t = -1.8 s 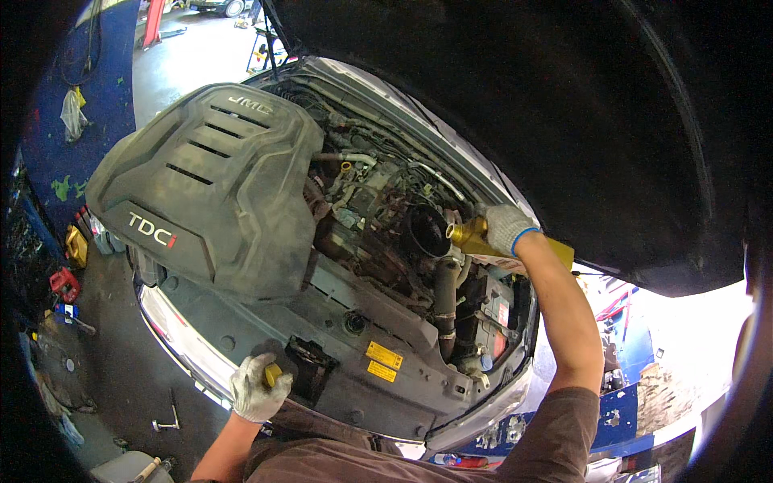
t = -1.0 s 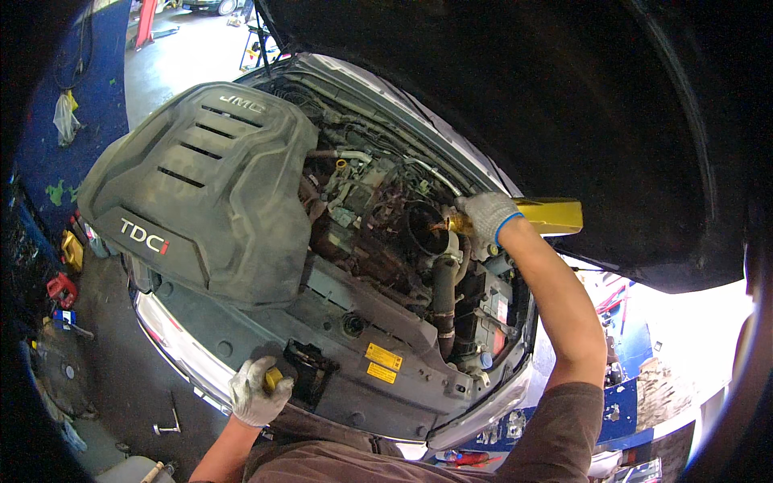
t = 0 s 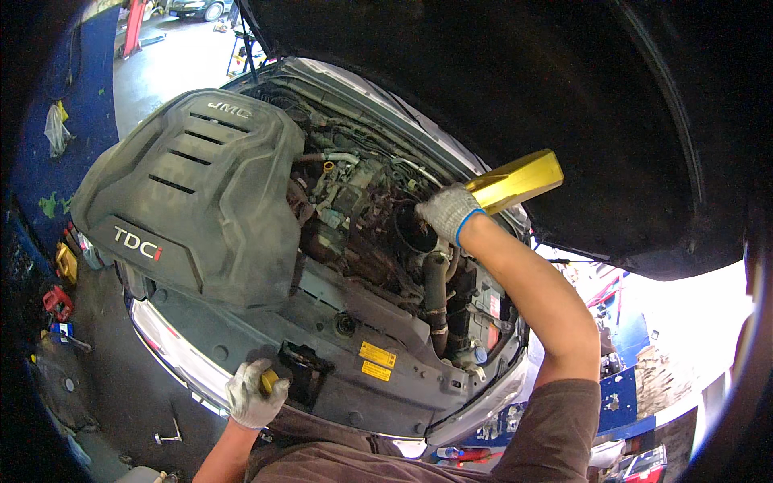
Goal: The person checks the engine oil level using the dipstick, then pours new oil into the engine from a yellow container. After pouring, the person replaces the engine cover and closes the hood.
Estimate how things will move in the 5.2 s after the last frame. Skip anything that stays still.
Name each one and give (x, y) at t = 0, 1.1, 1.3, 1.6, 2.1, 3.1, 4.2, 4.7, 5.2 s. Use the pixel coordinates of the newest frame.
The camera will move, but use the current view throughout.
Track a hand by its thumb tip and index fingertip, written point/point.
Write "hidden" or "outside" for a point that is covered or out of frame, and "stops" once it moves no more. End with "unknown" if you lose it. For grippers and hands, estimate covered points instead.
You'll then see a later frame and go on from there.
yellow oil container: (502, 186) (497, 179) (492, 178) (492, 180) (497, 187) (515, 236) (541, 432) outside outside
small yellow bottle cap: (269, 382) (270, 381) (270, 381) (271, 382) (269, 382) (263, 378) (418, 387) (466, 440) (494, 467)
left hand: (285, 379)/(267, 365) (282, 382)/(267, 364) (281, 382)/(268, 365) (283, 381)/(267, 365) (282, 382)/(268, 365) (274, 378)/(263, 363) (429, 403)/(420, 360) (513, 462)/(507, 449) (484, 465)/(505, 464)
right hand: (435, 218)/(433, 214) (430, 221)/(424, 213) (430, 229)/(418, 215) (435, 233)/(420, 214) (433, 225)/(425, 216) (458, 213)/(455, 196) (516, 436)/(547, 412) outside outside

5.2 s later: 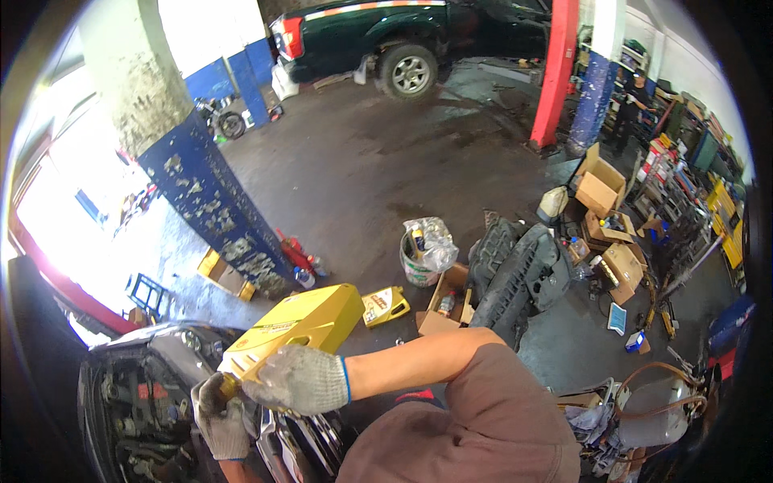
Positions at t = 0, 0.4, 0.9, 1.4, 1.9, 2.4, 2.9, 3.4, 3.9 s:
yellow oil container: (296, 336) (285, 348) (275, 370) (277, 372) (270, 362) (298, 367) (291, 276) hidden hidden
small yellow bottle cap: (228, 386) (230, 405) (247, 398) hidden hidden hidden hidden hidden hidden
left hand: (232, 400)/(218, 377) (226, 402)/(227, 407) (261, 401)/(243, 408) (250, 388)/(242, 397) (252, 393)/(225, 387) (281, 406)/(273, 385) (280, 474)/(257, 472) outside outside
right hand: (274, 400)/(247, 383) (286, 416)/(263, 407) (320, 393)/(282, 387) (315, 377)/(282, 372) (316, 375)/(279, 368) (330, 373)/(299, 364) (285, 266)/(273, 250) outside/(176, 482) outside/(156, 481)

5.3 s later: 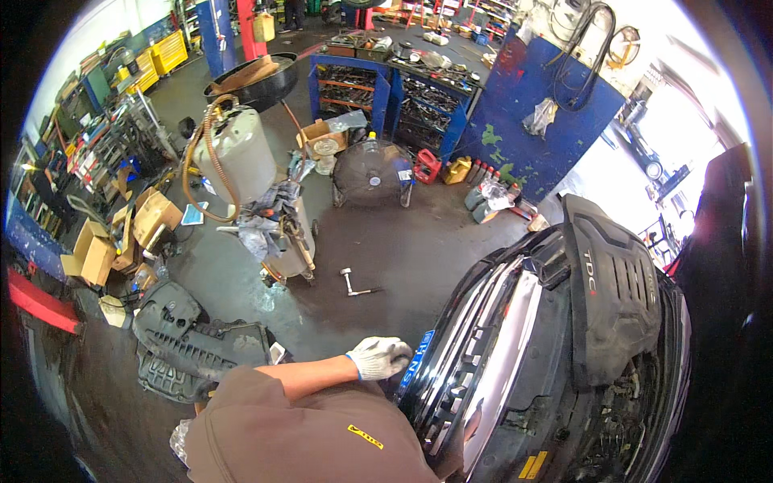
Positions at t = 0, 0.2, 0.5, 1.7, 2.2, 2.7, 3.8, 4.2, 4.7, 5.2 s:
black oil filler cap: (564, 432) (564, 432) (564, 432) (564, 432) (564, 432) (553, 426) (589, 451) (589, 451) (592, 455) (586, 450)
left hand: (409, 362)/(410, 355) (389, 364)/(392, 358) (373, 342)/(378, 335) (261, 277)/(259, 280) (319, 309)/(318, 301) (481, 335)/(488, 332) (518, 364)/(530, 361) (519, 366)/(532, 361) (517, 366)/(532, 361) (523, 363)/(528, 357)
right hand: (605, 478)/outside (633, 466)/(631, 472) (674, 361)/(678, 359) (307, 109)/(308, 100) (536, 403)/(554, 406) (547, 416)/(557, 438) (584, 462)/(589, 456) (584, 459)/(588, 455) (585, 452)/(590, 453) (582, 460)/(583, 456)

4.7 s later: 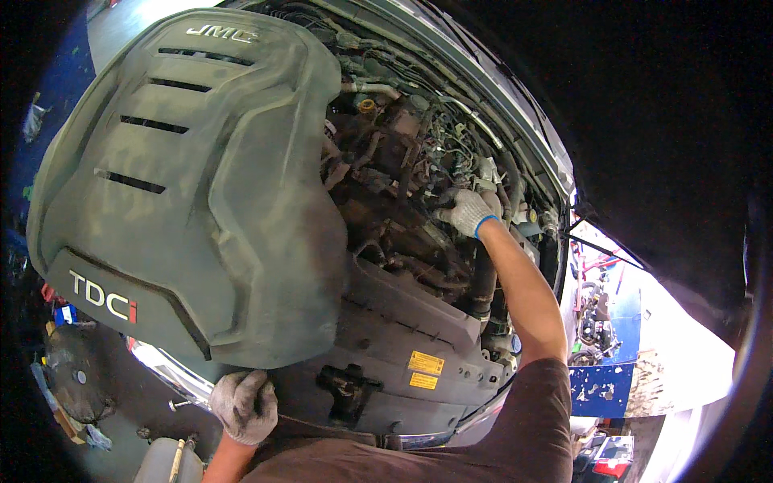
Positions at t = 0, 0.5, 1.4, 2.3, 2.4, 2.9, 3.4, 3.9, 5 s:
black oil filler cap: (448, 202) (435, 203) (430, 197) (429, 200) (429, 200) (428, 202) hidden hidden hidden
gray JMC TDCi engine cover: (193, 184) (193, 184) (193, 184) (193, 184) (193, 184) (193, 184) (193, 184) (193, 184) (382, 142)
left hand: (266, 385)/(260, 375) (262, 382)/(254, 371) (252, 375)/(247, 366) (252, 374)/(246, 366) (254, 374)/(249, 366) (255, 374)/(250, 367) (256, 375)/(253, 368) (56, 312)/(47, 301) (97, 61)/(118, 66)
right hand: (438, 215)/(443, 202) (447, 219)/(440, 210) (433, 217)/(437, 210) (427, 199)/(426, 204) (427, 199)/(426, 203) (436, 222)/(426, 199) (428, 204)/(430, 195) (369, 247)/(372, 229) (530, 262)/(505, 248)

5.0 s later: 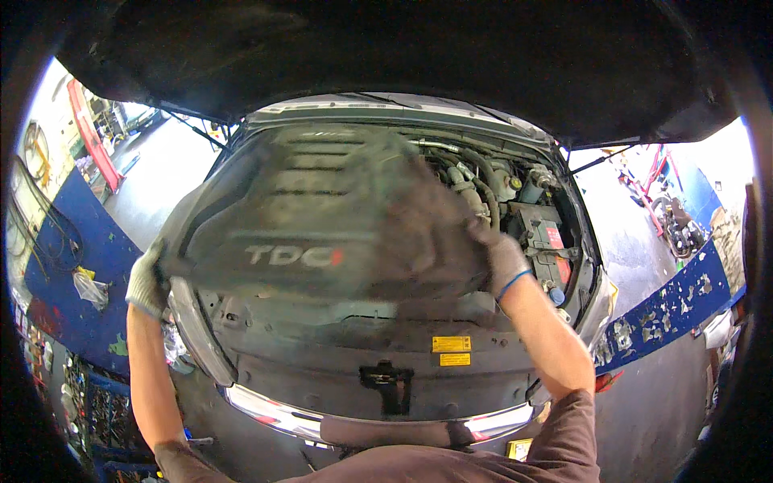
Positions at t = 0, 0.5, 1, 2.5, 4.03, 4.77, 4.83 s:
gray JMC TDCi engine cover: (324, 211) (406, 157) (519, 150) (506, 160) (484, 140) (462, 190) (460, 192)
left hand: (158, 237)/(171, 237) (273, 125)/(283, 134) (261, 126)/(275, 132) (299, 161)/(310, 167) (327, 190)/(335, 197) (329, 196)/(338, 202) (324, 199)/(335, 205)
right hand: (469, 221)/(454, 224) (541, 165)/(533, 168) (568, 159)/(558, 165) (577, 174)/(568, 172) (575, 173)/(567, 170) (559, 188)/(551, 198) (553, 200)/(547, 210)

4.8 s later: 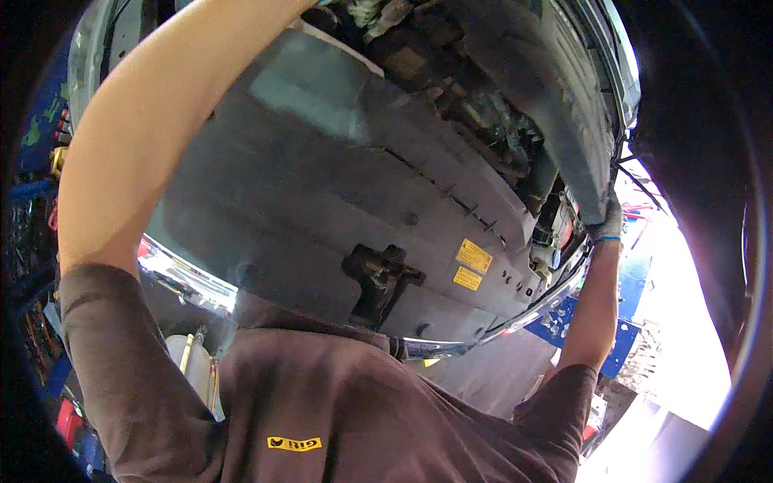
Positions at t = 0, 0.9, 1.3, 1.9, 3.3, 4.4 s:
gray JMC TDCi engine cover: (550, 85) (487, 68) (496, 59) (497, 56) (500, 68) (488, 63)
left hand: outside (425, 7)/outside (486, 48)/outside (486, 52)/(475, 1) (401, 15)/(365, 15) (395, 12)/outside
right hand: (610, 183)/(594, 179) (559, 177)/(566, 181) (532, 112)/(556, 99) (530, 112)/(557, 101) (569, 172)/(569, 170) (572, 157)/(578, 166)

